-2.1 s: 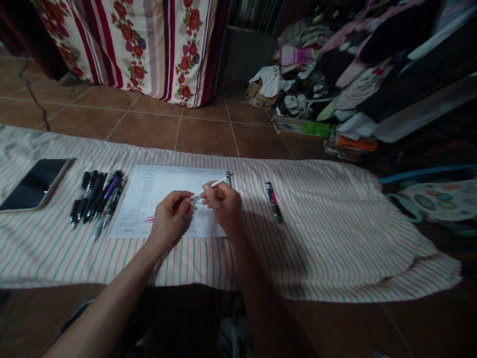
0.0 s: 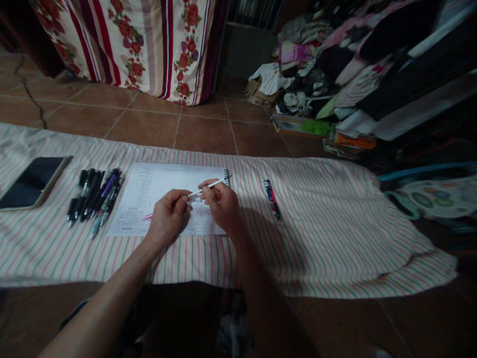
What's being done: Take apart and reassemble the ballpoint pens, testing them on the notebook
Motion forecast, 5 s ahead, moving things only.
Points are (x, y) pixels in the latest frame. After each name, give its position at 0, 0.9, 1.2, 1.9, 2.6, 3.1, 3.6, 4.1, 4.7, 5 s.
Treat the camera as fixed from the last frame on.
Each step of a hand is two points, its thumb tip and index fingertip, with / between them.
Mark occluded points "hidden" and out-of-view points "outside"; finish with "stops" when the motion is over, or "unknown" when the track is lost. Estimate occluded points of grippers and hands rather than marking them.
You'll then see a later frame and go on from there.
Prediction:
left hand: (188, 197)/(192, 197) (189, 198)/(192, 200) (189, 198)/(192, 201) (195, 200)/(195, 199) (193, 200)/(195, 202) (193, 200)/(196, 203) (193, 200)/(196, 204) (193, 201)/(196, 207) (197, 203)/(199, 204) (201, 203)/(198, 201)

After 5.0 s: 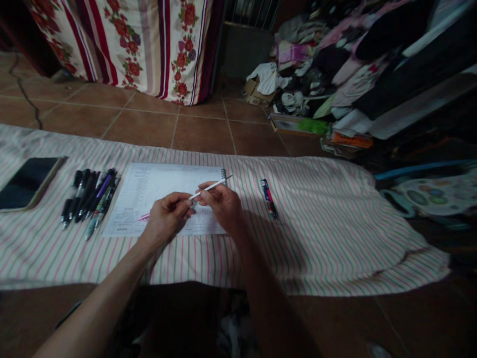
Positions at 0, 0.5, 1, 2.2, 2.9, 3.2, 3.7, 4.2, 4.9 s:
white ink refill: (210, 187) (210, 189) (209, 189) (212, 189) (210, 190) (210, 189) (210, 190) (223, 184) (215, 183)
pink pen upper barrel with clip: (145, 216) (145, 216) (145, 216) (145, 216) (145, 216) (145, 216) (145, 216) (153, 211) (163, 204)
left hand: (197, 202)/(195, 201) (195, 203)/(193, 202) (193, 203)/(191, 203) (191, 201)/(192, 198) (192, 198)/(189, 208) (193, 199)/(188, 204) (194, 200)/(188, 200) (172, 195)/(172, 191) (169, 206)/(169, 203)
right hand: (201, 191)/(199, 190) (201, 193)/(200, 192) (198, 193)/(198, 194) (201, 191)/(200, 193) (199, 191)/(198, 193) (198, 192)/(198, 194) (198, 190)/(198, 193) (212, 182)/(210, 187) (205, 182)/(204, 185)

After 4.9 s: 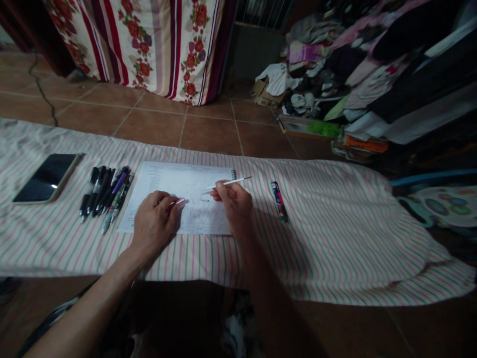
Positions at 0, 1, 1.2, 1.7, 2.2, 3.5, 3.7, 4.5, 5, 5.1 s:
white ink refill: (227, 184) (221, 185) (219, 185) (212, 186) (193, 189) (184, 190) (175, 187) (175, 183) (184, 190) (185, 191)
pink pen upper barrel with clip: (177, 203) (185, 203) (185, 203) (187, 203) (183, 201) (176, 199) (171, 195) (173, 192) (180, 198) (181, 197)
left hand: (181, 205)/(180, 202) (187, 204)/(188, 203) (188, 205)/(189, 203) (189, 205)/(191, 203) (190, 200)/(190, 200) (184, 198)/(182, 197) (176, 194)/(175, 194) (176, 193)/(177, 191) (188, 200)/(185, 194) (189, 200)/(186, 195)
right hand: (217, 182)/(216, 186) (211, 186)/(211, 188) (208, 188)/(207, 190) (201, 190)/(201, 194) (189, 196)/(188, 190) (210, 186)/(210, 179) (222, 185)/(221, 183) (216, 192)/(212, 191) (203, 201)/(202, 199) (203, 201)/(202, 200)

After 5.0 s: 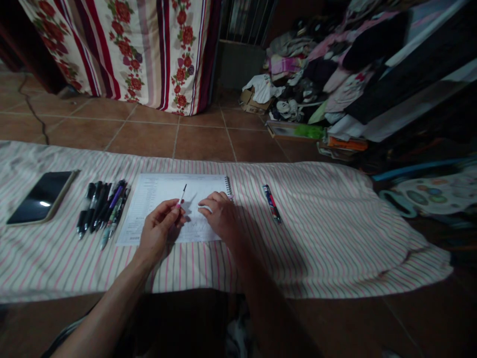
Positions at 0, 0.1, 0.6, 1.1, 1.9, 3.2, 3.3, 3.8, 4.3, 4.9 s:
white ink refill: (180, 200) (182, 200) (183, 202) (191, 205) (196, 209) (195, 208) stops
pink pen upper barrel with clip: (177, 208) (179, 207) (180, 209) (187, 211) stops
small metal pen spring: (202, 207) (202, 207) (200, 198) (211, 190) (206, 195) (202, 196) (202, 196) stops
left hand: (185, 209)/(182, 203) (186, 209)/(183, 204) (188, 211)/(184, 206) (193, 213)/(190, 212) (198, 214)/(196, 216) stops
right hand: (200, 208)/(199, 207) (199, 208)/(199, 208) (202, 199)/(200, 201) (215, 187)/(212, 189) (211, 188)/(207, 189) (206, 190)/(204, 191) (206, 190)/(203, 192) (203, 192)/(199, 194) (202, 192)/(199, 192) (199, 196)/(193, 197)

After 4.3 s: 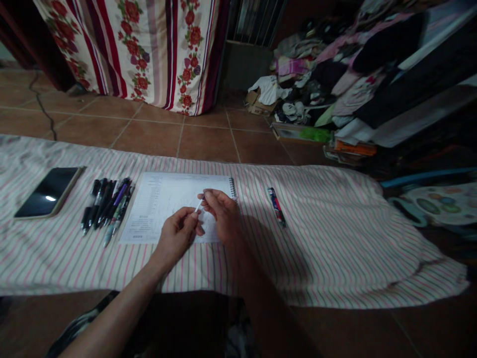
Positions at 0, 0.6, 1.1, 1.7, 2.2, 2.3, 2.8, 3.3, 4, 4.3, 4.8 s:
light pink pen lower barrel: hidden hidden hidden hidden hidden hidden hidden hidden (228, 203) (229, 203) (230, 192)
right hand: (207, 193)/(203, 193) (203, 197)/(197, 197) (203, 196)/(197, 197) (202, 197)/(197, 195) (205, 195)/(198, 196) (204, 196)/(198, 197) (204, 196)/(199, 196) (219, 188)/(214, 187) (238, 190)/(230, 193) (236, 201)/(230, 194) (232, 196)/(229, 192)

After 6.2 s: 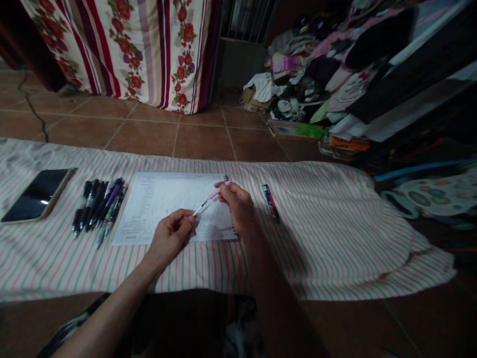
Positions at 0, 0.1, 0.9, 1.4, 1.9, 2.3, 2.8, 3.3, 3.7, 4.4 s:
light pink pen lower barrel: (218, 191) (217, 191) (211, 197) (206, 201) (201, 202) stops
right hand: (221, 185)/(215, 187) (221, 185)/(214, 188) (212, 190)/(207, 195) (205, 195)/(202, 198) (200, 198)/(198, 202) (200, 198)/(196, 202) (198, 199)/(196, 202) (196, 200)/(194, 202) (194, 200)/(194, 203) (191, 197)/(201, 207)

